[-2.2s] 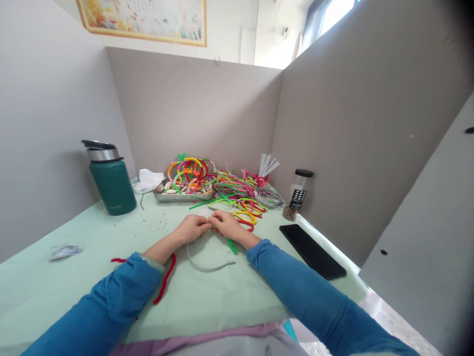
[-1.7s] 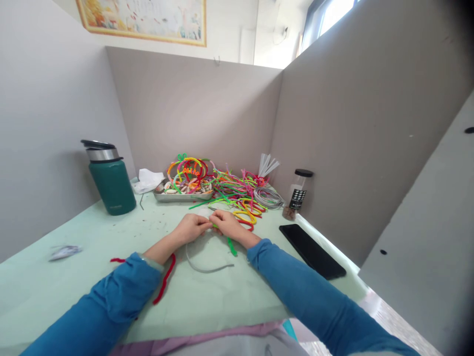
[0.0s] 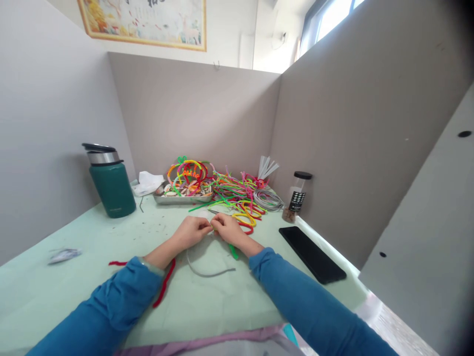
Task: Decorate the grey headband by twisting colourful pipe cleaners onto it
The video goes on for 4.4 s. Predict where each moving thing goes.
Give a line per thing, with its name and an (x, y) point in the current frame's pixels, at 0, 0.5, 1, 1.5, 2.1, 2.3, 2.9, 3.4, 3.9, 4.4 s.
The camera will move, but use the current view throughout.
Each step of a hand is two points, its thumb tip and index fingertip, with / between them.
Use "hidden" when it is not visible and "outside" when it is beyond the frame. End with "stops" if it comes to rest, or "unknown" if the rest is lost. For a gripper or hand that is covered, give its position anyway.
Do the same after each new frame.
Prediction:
left hand: (212, 228)/(210, 233) (212, 227)/(212, 224) (213, 226)/(216, 224) (211, 225)/(213, 226) (210, 223)/(211, 227) (210, 224)/(208, 229) (213, 224)/(207, 233) (209, 235)/(212, 234) stops

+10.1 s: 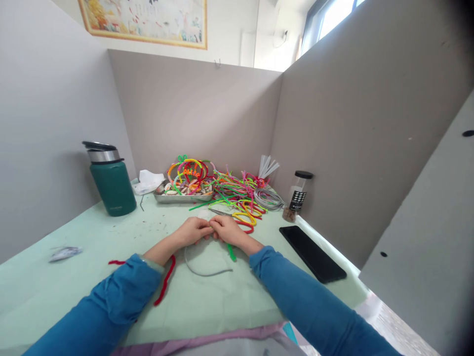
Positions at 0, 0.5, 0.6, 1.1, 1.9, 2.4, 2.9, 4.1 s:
left hand: (216, 230)/(213, 237) (213, 224)/(209, 234) (213, 224)/(210, 233) (212, 225)/(209, 227) (213, 222)/(209, 230) (213, 221)/(209, 225) stops

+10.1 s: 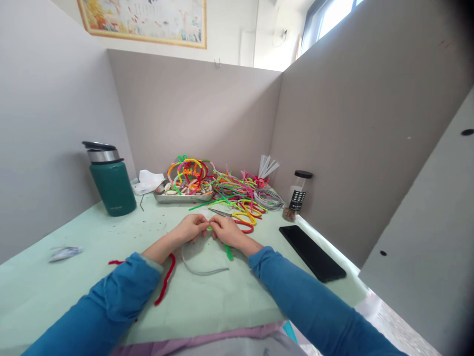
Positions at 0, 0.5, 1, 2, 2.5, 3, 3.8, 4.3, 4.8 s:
right hand: (212, 224)/(209, 229) (213, 224)/(208, 225) (212, 224)/(208, 225) (213, 221)/(209, 218) stops

